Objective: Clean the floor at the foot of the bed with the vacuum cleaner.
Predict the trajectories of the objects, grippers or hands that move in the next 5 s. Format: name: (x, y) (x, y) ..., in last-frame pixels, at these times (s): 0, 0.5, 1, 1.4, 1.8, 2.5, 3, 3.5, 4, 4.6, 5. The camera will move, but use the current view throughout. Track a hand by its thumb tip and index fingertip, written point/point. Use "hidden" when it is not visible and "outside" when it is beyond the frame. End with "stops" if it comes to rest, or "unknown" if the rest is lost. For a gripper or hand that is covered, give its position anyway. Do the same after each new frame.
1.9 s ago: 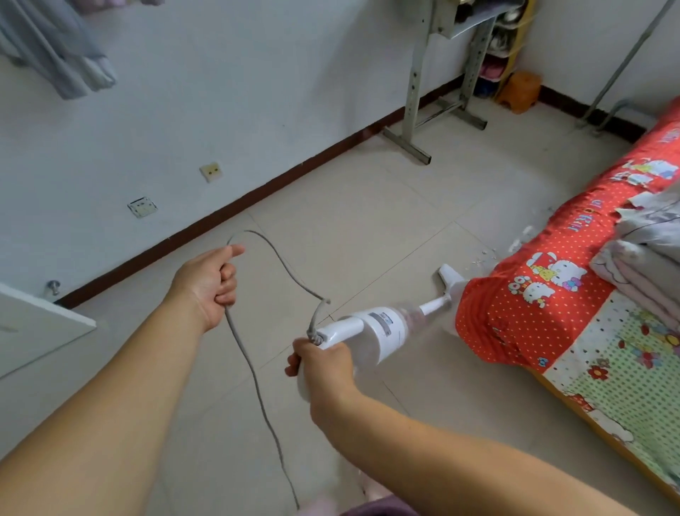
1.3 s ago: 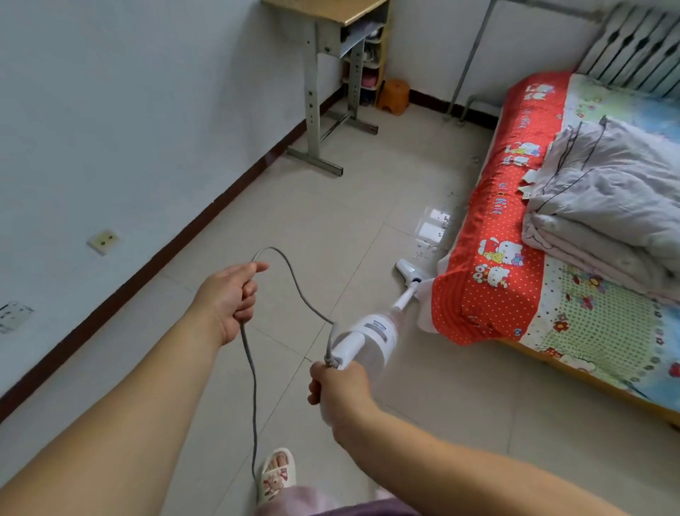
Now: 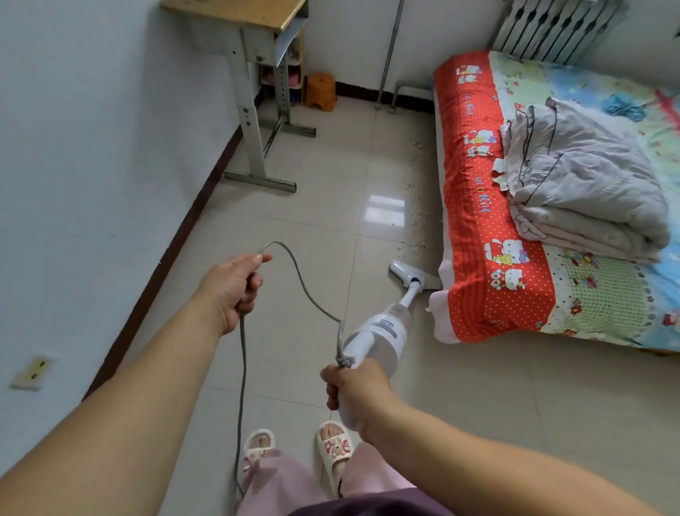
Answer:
white stick vacuum cleaner: (382, 335) (349, 330) (381, 320) (410, 311) (427, 298) (392, 289) (389, 270) (396, 266) (431, 272) (420, 238) (397, 178)
gray power cord: (243, 298) (244, 288) (257, 284) (284, 282) (301, 279) (307, 270) (303, 266) (317, 262) (340, 257) (339, 231) (332, 202)
left hand: (258, 255)/(271, 256) (262, 260)/(271, 260) (277, 256)/(288, 253) (305, 254)/(314, 251) (320, 253)/(329, 250) (324, 246)/(334, 244) (320, 241)/(328, 239) (332, 237)/(340, 236) (354, 232)/(363, 229) (352, 207)/(360, 204) (344, 180)/(352, 177)
right hand: (324, 374)/(330, 375) (326, 386)/(324, 388) (367, 368)/(366, 369) (394, 373)/(395, 376) (412, 358)/(415, 360) (360, 346)/(364, 340) (362, 306)/(371, 301) (357, 305)/(365, 302) (399, 316)/(410, 314) (384, 283)/(391, 278) (369, 206)/(381, 197)

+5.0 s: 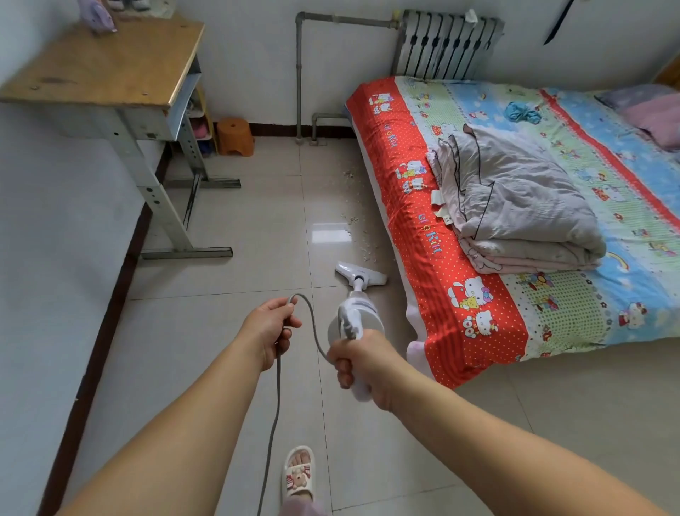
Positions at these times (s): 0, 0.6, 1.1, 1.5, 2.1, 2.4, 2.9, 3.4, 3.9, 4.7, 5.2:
white stick vacuum cleaner: (357, 315) (337, 289) (367, 297) (376, 292) (385, 273) (355, 276) (326, 266) (294, 223) (265, 202) (286, 205) (306, 191)
gray power cord: (280, 338) (260, 318) (266, 314) (277, 295) (275, 287) (263, 279) (223, 248) (203, 206) (198, 199) (195, 192) (211, 186)
left hand: (289, 306)/(298, 299) (269, 288)/(278, 281) (276, 285)/(286, 278) (285, 266)/(294, 261) (281, 259)/(288, 253) (269, 249)/(277, 242) (229, 214)/(235, 208) (211, 178)/(216, 171) (209, 176)/(217, 173) (210, 171)/(218, 168) (224, 166)/(231, 163)
right hand: (330, 356)/(344, 352) (323, 331)/(322, 330) (365, 347)/(368, 345) (368, 340)/(370, 339) (376, 323)/(381, 315) (328, 322)/(331, 320) (297, 308)/(297, 305) (252, 256)/(252, 251) (228, 234)/(230, 232) (260, 240)/(265, 240) (287, 225)/(291, 225)

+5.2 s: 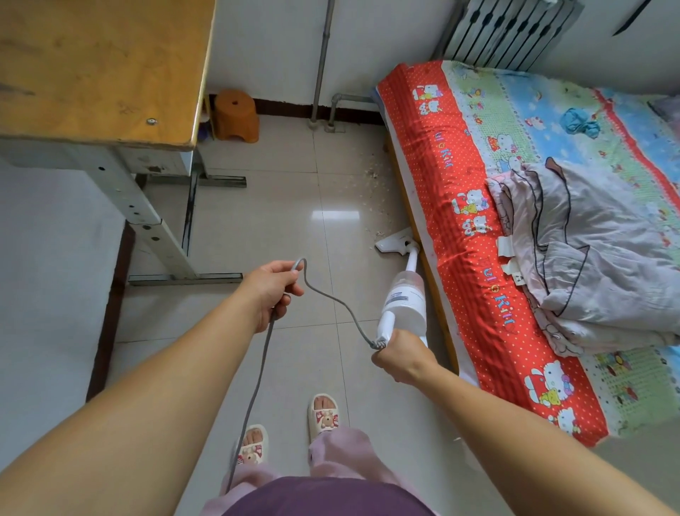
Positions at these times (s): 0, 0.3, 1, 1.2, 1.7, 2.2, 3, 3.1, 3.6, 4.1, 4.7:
white stick vacuum cleaner: (404, 303) (409, 299) (396, 300) (404, 304) (381, 349) (352, 343) (359, 325) (362, 319) (330, 386) outside outside
gray power cord: (275, 306) (293, 302) (293, 293) (287, 294) (282, 311) (275, 311) (289, 305) (286, 306) (269, 365) (251, 484) outside
left hand: (293, 271)/(303, 266) (309, 267)/(318, 262) (309, 259)/(321, 254) (304, 260)/(317, 255) (307, 274)/(319, 271) (300, 274)/(313, 269) (310, 271)/(321, 267) (306, 272)/(318, 267) (295, 328)/(305, 322) (281, 425)/(289, 416) outside
right hand: (379, 356)/(386, 356) (383, 356)/(391, 354) (362, 352)/(366, 352) (374, 353)/(384, 351) (341, 406)/(342, 408) (302, 409)/(305, 408) (307, 388)/(313, 386) (319, 374)/(323, 372) (249, 448)/(261, 448) outside outside

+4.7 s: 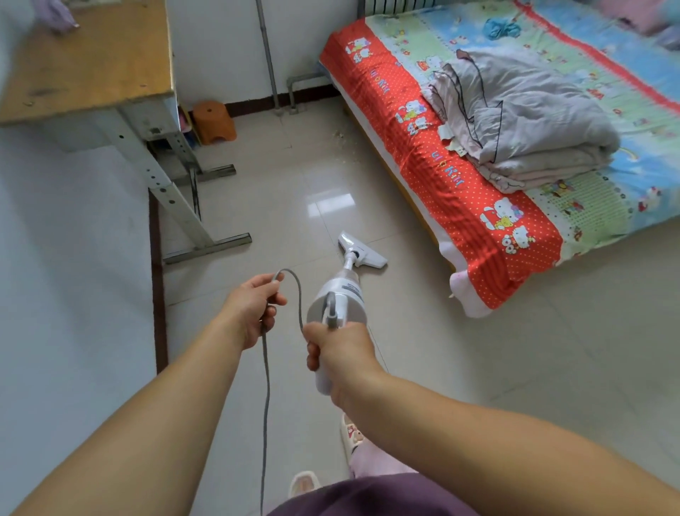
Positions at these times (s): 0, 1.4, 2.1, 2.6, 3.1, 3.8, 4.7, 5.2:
white stick vacuum cleaner: (341, 298) (417, 326) (425, 258) (356, 174) (326, 156) (350, 123) (373, 119) (372, 97)
gray power cord: (263, 321) (293, 347) (317, 281) (284, 203) (272, 174) (282, 145) (313, 126) (309, 111)
left hand: (274, 281)/(284, 275) (310, 311)/(320, 304) (329, 249)/(339, 242) (292, 179)/(300, 174) (278, 153)/(284, 147) (286, 126)/(293, 120) (314, 106)/(320, 99) (311, 95)/(318, 89)
right hand: (306, 333)/(308, 338) (399, 384)/(406, 381) (422, 318)/(427, 314) (349, 216)/(351, 213) (308, 198)/(313, 190) (342, 158)/(344, 153) (361, 156)/(368, 148) (373, 131)/(375, 124)

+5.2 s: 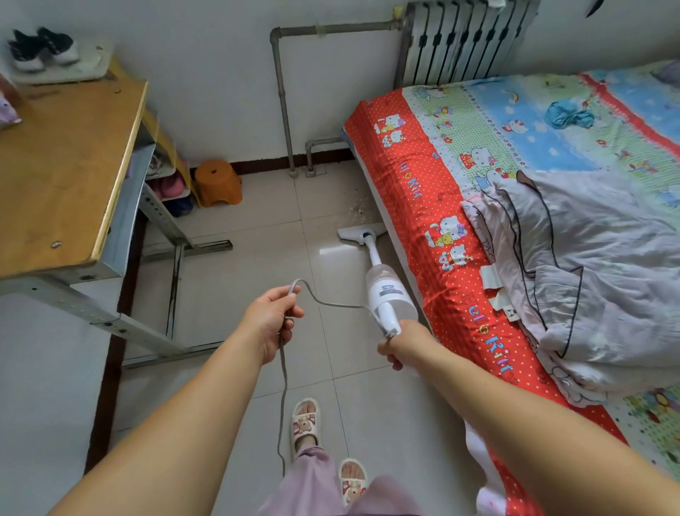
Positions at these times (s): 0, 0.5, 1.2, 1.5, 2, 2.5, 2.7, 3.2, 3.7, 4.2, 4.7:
white stick vacuum cleaner: (388, 293) (379, 263) (362, 229) (360, 229) (364, 207) (372, 229) (366, 233) (336, 226) (307, 223) (275, 213) (276, 210)
gray power cord: (282, 328) (273, 287) (256, 258) (247, 256) (251, 249) (280, 240) (284, 243) (277, 243) (256, 243) (247, 245) (237, 251)
left hand: (291, 295)/(301, 290) (283, 257)/(292, 251) (265, 232)/(273, 226) (255, 231)/(263, 225) (258, 224)/(263, 217) (288, 212)/(295, 206) (292, 212)/(299, 208) (284, 212)/(291, 208) (261, 213)/(267, 206) (253, 214)/(258, 209) (240, 220)/(246, 213)
right hand: (382, 350)/(386, 344) (381, 323)/(383, 318) (370, 277)/(374, 278) (369, 278)/(375, 277) (373, 249)/(379, 249) (375, 278)/(378, 278) (370, 289)/(371, 292) (336, 281)/(337, 282) (295, 276)/(298, 269) (253, 260)/(257, 253) (271, 239)/(268, 239)

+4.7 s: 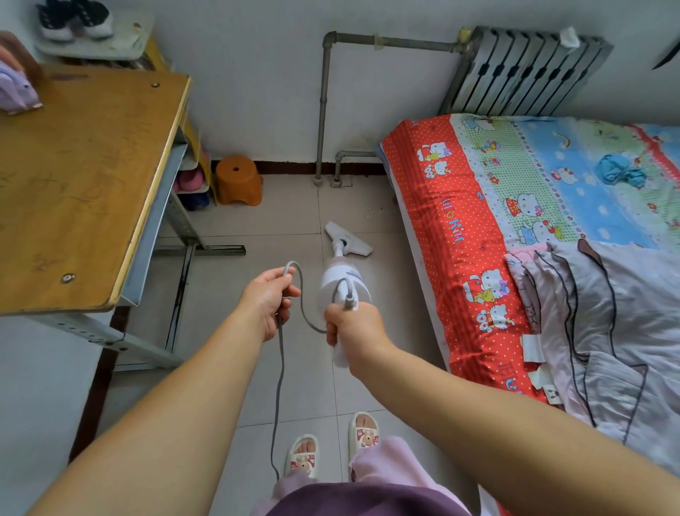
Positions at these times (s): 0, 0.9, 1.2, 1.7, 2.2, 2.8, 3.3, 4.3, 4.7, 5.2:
white stick vacuum cleaner: (342, 285) (356, 259) (371, 226) (376, 227) (394, 267) (410, 239) (397, 226) (361, 182) (354, 160) (338, 172)
gray power cord: (279, 313) (275, 301) (290, 277) (296, 271) (301, 291) (305, 268) (325, 249) (291, 199) (275, 195) (281, 190)
left hand: (287, 275)/(295, 269) (283, 267)/(291, 261) (295, 247)/(303, 241) (302, 240)/(311, 234) (312, 259)/(322, 253) (312, 238)/(320, 232) (330, 221)/(338, 214) (298, 173)/(305, 168) (283, 172)/(290, 166) (290, 166)/(297, 161)
right hand: (330, 319)/(331, 325) (341, 296)/(340, 296) (357, 256)/(356, 257) (359, 257)/(362, 255) (387, 303)/(390, 304) (404, 284)/(408, 280) (378, 274)/(380, 270) (349, 221)/(352, 218) (343, 192)/(347, 189) (321, 213)/(325, 207)

